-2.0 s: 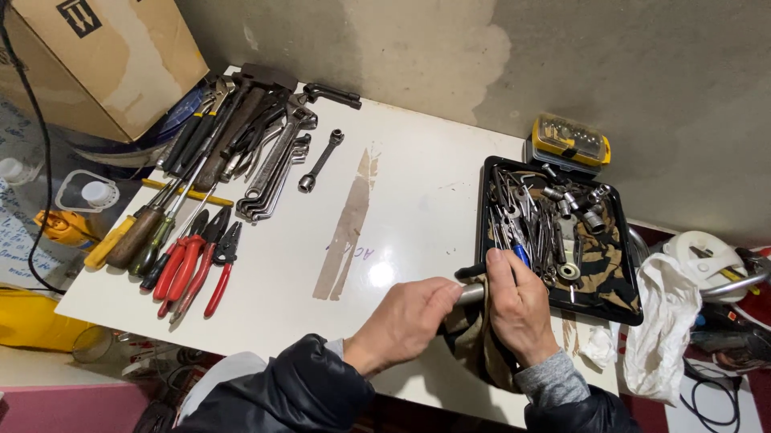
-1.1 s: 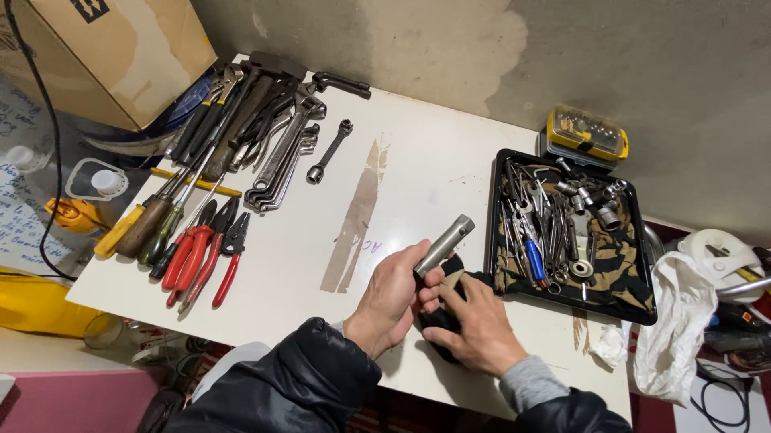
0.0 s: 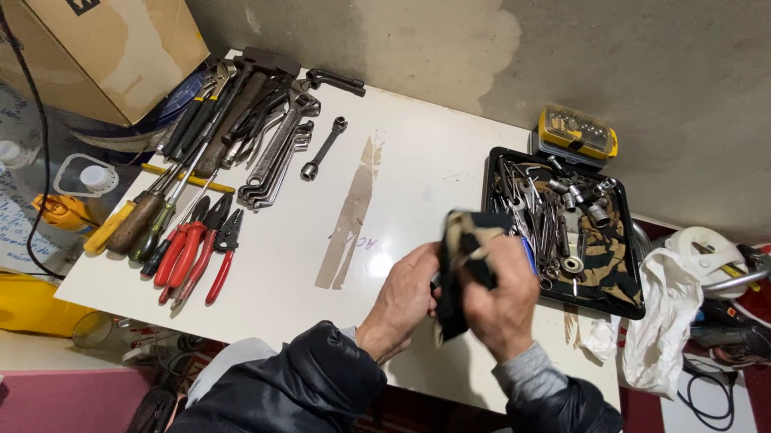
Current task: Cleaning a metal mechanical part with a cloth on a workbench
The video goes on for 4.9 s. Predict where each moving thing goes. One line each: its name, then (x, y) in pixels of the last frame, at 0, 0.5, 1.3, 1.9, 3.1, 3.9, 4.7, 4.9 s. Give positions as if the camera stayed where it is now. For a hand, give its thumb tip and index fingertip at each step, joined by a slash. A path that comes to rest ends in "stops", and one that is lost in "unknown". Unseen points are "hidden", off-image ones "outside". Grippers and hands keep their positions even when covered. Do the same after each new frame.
silver tubular socket wrench: (436, 277) (445, 268) (452, 253) (468, 231) (468, 237) (453, 268) (455, 268) (469, 231)
camouflage cloth: (465, 269) (472, 275) (464, 298) (461, 294) (456, 298) (483, 282) (483, 277) (456, 288)
left hand: (441, 250)/(460, 267) (451, 243)/(467, 264) (455, 249)/(460, 249) (442, 234)/(468, 254) (439, 236)/(458, 269) (448, 241)/(465, 270) (443, 240)/(458, 281) (434, 234)/(449, 274)
right hand: (457, 257)/(463, 242) (460, 244)/(467, 242) (458, 261)/(469, 234) (451, 273)/(456, 254) (445, 275)/(451, 260) (486, 250)/(494, 237) (496, 245)/(502, 233) (443, 273)/(447, 261)

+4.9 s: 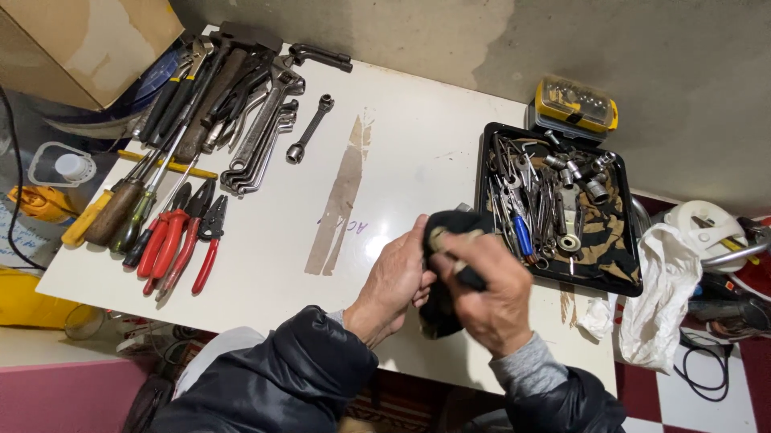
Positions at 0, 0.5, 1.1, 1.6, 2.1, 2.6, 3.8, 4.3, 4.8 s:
silver tubular socket wrench: (460, 212) (447, 248) (443, 248) (447, 253) (454, 227) (453, 230) (461, 232) (466, 242) (456, 260)
camouflage cloth: (447, 272) (480, 257) (465, 267) (467, 269) (445, 287) (445, 284) (480, 264) (477, 272) (472, 275)
left hand: (423, 216)/(441, 257) (441, 217)/(461, 249) (441, 226)/(446, 267) (448, 227)/(457, 271) (431, 215)/(452, 252) (427, 223)/(451, 253) (452, 234)/(454, 258) (457, 243)/(461, 271) (456, 242)/(459, 272)
right hand: (434, 256)/(437, 244) (479, 227)/(509, 193) (468, 229)/(478, 214) (475, 228)/(482, 219) (436, 256)/(440, 247) (436, 261)/(441, 254) (506, 209)/(500, 207) (492, 216)/(491, 213) (484, 223)/(477, 230)

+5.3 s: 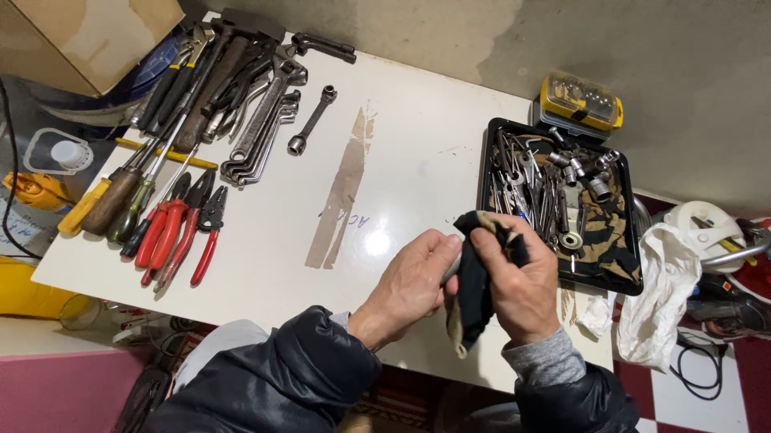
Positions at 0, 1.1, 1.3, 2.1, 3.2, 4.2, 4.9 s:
silver tubular socket wrench: (453, 259) (455, 267) (454, 268) (465, 249) (462, 259) (445, 273) (447, 274)
left hand: (455, 239)/(462, 265) (465, 242)/(466, 261) (463, 247)/(467, 271) (468, 245)/(467, 269) (469, 254)/(469, 267) (455, 240)/(465, 265) (459, 245)/(466, 258)
right hand: (472, 231)/(476, 218) (476, 233)/(475, 215) (477, 234)/(474, 222) (500, 235)/(493, 250) (489, 226)/(485, 233) (453, 247)/(459, 230) (471, 244)/(473, 225)

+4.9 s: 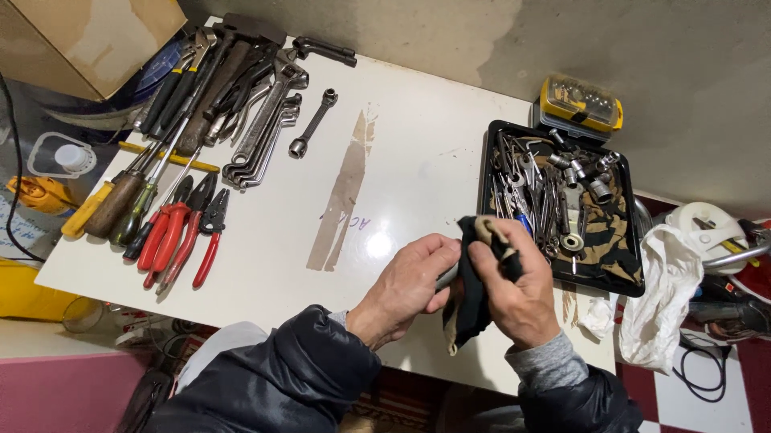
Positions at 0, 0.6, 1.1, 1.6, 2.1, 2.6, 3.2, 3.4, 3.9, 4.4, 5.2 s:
silver tubular socket wrench: (447, 274) (444, 270) (457, 258) (461, 263) (459, 262) (450, 270) (446, 265) (459, 260) (455, 255) (469, 246) (448, 256)
camouflage cloth: (471, 281) (466, 278) (484, 279) (487, 283) (478, 286) (469, 289) (463, 288) (472, 290) (480, 281) (485, 284) (487, 308)
left hand: (459, 245)/(466, 258) (458, 240)/(465, 264) (455, 233)/(463, 263) (466, 237)/(471, 267) (468, 248)/(468, 264) (461, 241)/(469, 260) (456, 238)/(461, 258) (471, 247)/(470, 263) (457, 229)/(463, 260) (467, 240)/(470, 257) (469, 269)/(465, 242)
right hand: (471, 244)/(473, 225) (461, 250)/(478, 221) (507, 230)/(493, 220) (504, 224)/(493, 220) (493, 234)/(487, 231) (473, 246)/(474, 226) (465, 246)/(472, 218) (489, 237)/(484, 227) (490, 236)/(487, 220) (498, 238)/(492, 222) (490, 263)/(487, 245)

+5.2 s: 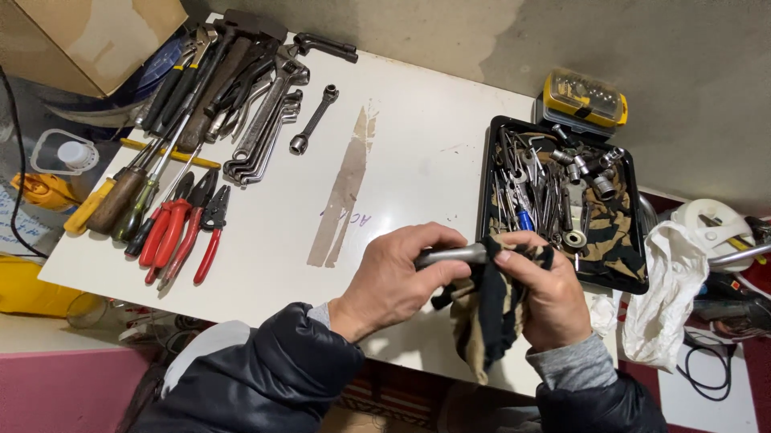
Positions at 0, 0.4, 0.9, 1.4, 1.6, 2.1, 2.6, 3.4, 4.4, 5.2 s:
silver tubular socket wrench: (451, 255) (450, 263) (457, 259) (451, 267) (456, 267) (451, 263) (447, 268) (434, 239) (425, 214) (450, 271)
camouflage cloth: (490, 307) (486, 315) (474, 304) (488, 320) (483, 319) (484, 321) (480, 326) (492, 277) (476, 256) (461, 280)
left hand: (472, 268)/(468, 241) (462, 273)/(464, 248) (453, 262)/(455, 262) (458, 272)/(462, 255) (455, 265)/(458, 263) (452, 268)/(450, 262) (450, 280)/(454, 270) (433, 223)/(435, 253) (429, 218)/(425, 243) (461, 263)/(447, 274)
right hand: (493, 262)/(490, 243) (479, 272)/(480, 253) (481, 276)/(479, 254) (487, 275)/(480, 261) (479, 272)/(475, 261) (482, 276)/(483, 270) (482, 281)/(481, 276) (510, 243)/(516, 227) (535, 231)/(527, 218) (464, 246)/(452, 237)

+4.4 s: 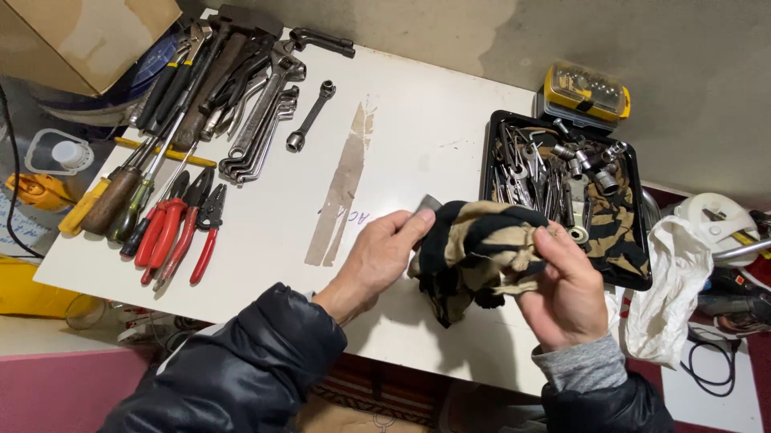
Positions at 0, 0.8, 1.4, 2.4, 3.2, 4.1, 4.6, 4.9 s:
silver tubular socket wrench: (423, 212) (449, 269) (450, 287) (462, 262) (452, 272) (443, 274) stops
camouflage cloth: (475, 254) (460, 279) (463, 295) (463, 294) (455, 309) (445, 313) (453, 315) (444, 317)
left hand: (427, 216)/(423, 241) (459, 262)/(446, 272) (460, 258)/(438, 286) (460, 244)/(439, 265) (446, 234)/(433, 275) (440, 239)/(449, 272) (466, 263)/(435, 278) (437, 231)/(429, 278)
right hand: (534, 229)/(526, 215) (463, 244)/(451, 236) (492, 248)/(474, 268) (507, 218)/(475, 234) (490, 233)/(482, 268) (486, 241)/(476, 269) (473, 236)/(450, 270) (486, 240)/(478, 269)

